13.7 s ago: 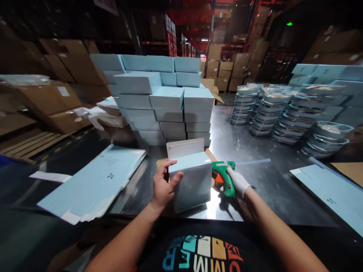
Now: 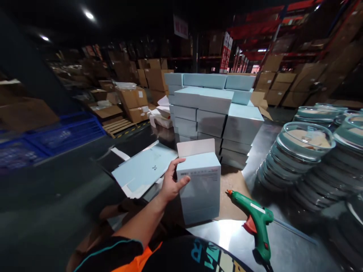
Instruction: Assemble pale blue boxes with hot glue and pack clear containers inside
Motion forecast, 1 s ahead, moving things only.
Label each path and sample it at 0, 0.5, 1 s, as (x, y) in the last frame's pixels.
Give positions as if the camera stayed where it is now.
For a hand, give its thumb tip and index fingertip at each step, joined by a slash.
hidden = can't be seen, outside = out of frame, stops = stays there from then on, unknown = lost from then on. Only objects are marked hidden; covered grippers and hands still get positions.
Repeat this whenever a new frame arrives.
pale blue box: (199, 186) (199, 186) (208, 190)
left hand: (190, 176)/(184, 161) (188, 176)/(184, 161) (198, 185)/(194, 168)

